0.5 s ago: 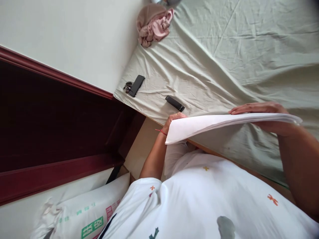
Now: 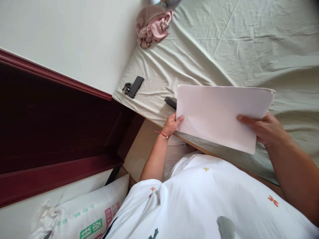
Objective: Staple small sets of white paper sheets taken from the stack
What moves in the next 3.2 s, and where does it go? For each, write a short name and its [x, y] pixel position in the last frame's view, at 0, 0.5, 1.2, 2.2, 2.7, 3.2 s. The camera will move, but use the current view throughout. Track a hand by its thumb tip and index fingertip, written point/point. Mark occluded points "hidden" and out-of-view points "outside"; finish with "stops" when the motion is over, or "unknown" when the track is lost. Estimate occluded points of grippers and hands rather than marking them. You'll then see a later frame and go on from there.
stack of white paper sheets: [220, 116] [224, 115] [221, 114] [222, 112] [224, 111] [227, 110]
left hand: [185, 117]/[186, 114] [174, 113]/[173, 107] [178, 116]/[176, 104] [173, 117]/[176, 104] [174, 120]/[177, 106] [172, 117]/[167, 107]
right hand: [237, 117]/[240, 114] [238, 118]/[241, 117] [233, 117]/[237, 118] [233, 117]/[236, 116] [232, 119]/[235, 117] [241, 122]/[245, 130]

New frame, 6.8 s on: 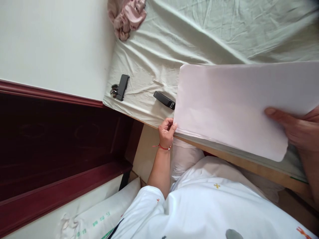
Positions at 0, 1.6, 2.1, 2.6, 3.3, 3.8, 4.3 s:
stack of white paper sheets: [237, 106] [230, 105] [232, 102] [240, 103] [228, 118] [238, 96] hidden
left hand: [176, 122]/[176, 124] [173, 119]/[174, 126] [175, 117]/[175, 123] [175, 116]/[175, 120] [177, 121]/[171, 114] [185, 121]/[179, 112] unknown

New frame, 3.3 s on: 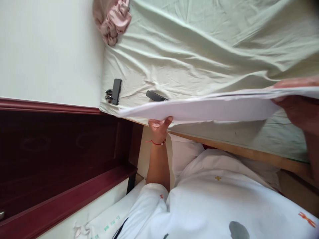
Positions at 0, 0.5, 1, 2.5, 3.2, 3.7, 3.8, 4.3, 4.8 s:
stack of white paper sheets: [219, 108] [226, 83] hidden [215, 84] [223, 63] [202, 100] [203, 95] [208, 84] [212, 79]
left hand: [170, 116]/[165, 111] [179, 116]/[173, 108] unknown

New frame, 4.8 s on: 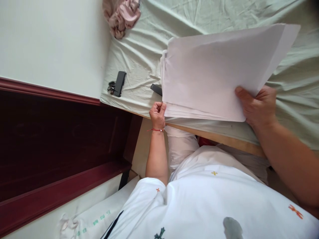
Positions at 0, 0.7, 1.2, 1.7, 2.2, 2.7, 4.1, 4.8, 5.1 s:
stack of white paper sheets: [214, 76] [220, 71] [221, 71] [216, 78] [217, 77] [218, 76] [215, 91] [223, 77] [226, 87]
left hand: [165, 104]/[163, 108] [167, 105]/[165, 109] [164, 103]/[164, 111] [164, 103]/[164, 107] [165, 104]/[164, 108] [162, 103]/[162, 109] [171, 108]/[166, 98] [179, 107]/[177, 105] [173, 103]/[170, 99]
right hand: [236, 89]/[237, 92] [241, 86]/[241, 85] [240, 86]/[240, 86] [236, 90]/[235, 92] [236, 90]/[235, 94] [237, 91]/[235, 91] [240, 93]/[247, 79] [238, 95]/[241, 80] [239, 100]/[244, 92]

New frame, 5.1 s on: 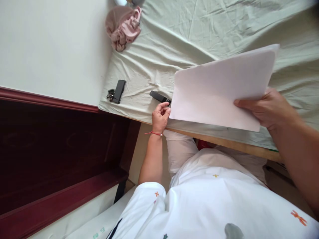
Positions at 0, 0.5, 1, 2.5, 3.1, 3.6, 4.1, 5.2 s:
stack of white paper sheets: [219, 92] [209, 92] [208, 91] [205, 92] [209, 90] [209, 88] [210, 87] [213, 84]
left hand: [172, 108]/[169, 105] [159, 107]/[156, 100] [162, 108]/[163, 98] [164, 109]/[162, 114] [165, 109]/[164, 117] [166, 110]/[164, 115] [165, 110]/[165, 116] [159, 109]/[163, 117]
right hand: [232, 103]/[236, 96] [221, 103]/[224, 99] [217, 104]/[220, 101] [226, 101]/[227, 99] [228, 96]/[230, 96] [228, 96]/[229, 96] [228, 95]/[230, 95] [231, 93]/[233, 92]

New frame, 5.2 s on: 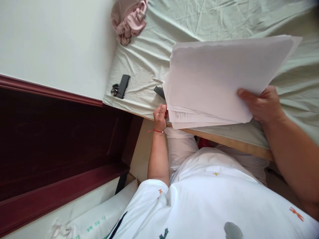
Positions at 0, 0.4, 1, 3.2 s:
stack of white paper sheets: [219, 82] [216, 87] [215, 59] [231, 117]
left hand: [163, 105]/[166, 114] [167, 106]/[167, 112] [162, 103]/[150, 81] [183, 114]/[184, 110]
right hand: [238, 92]/[239, 91] [234, 95]/[236, 95] [247, 96]/[266, 62] unknown

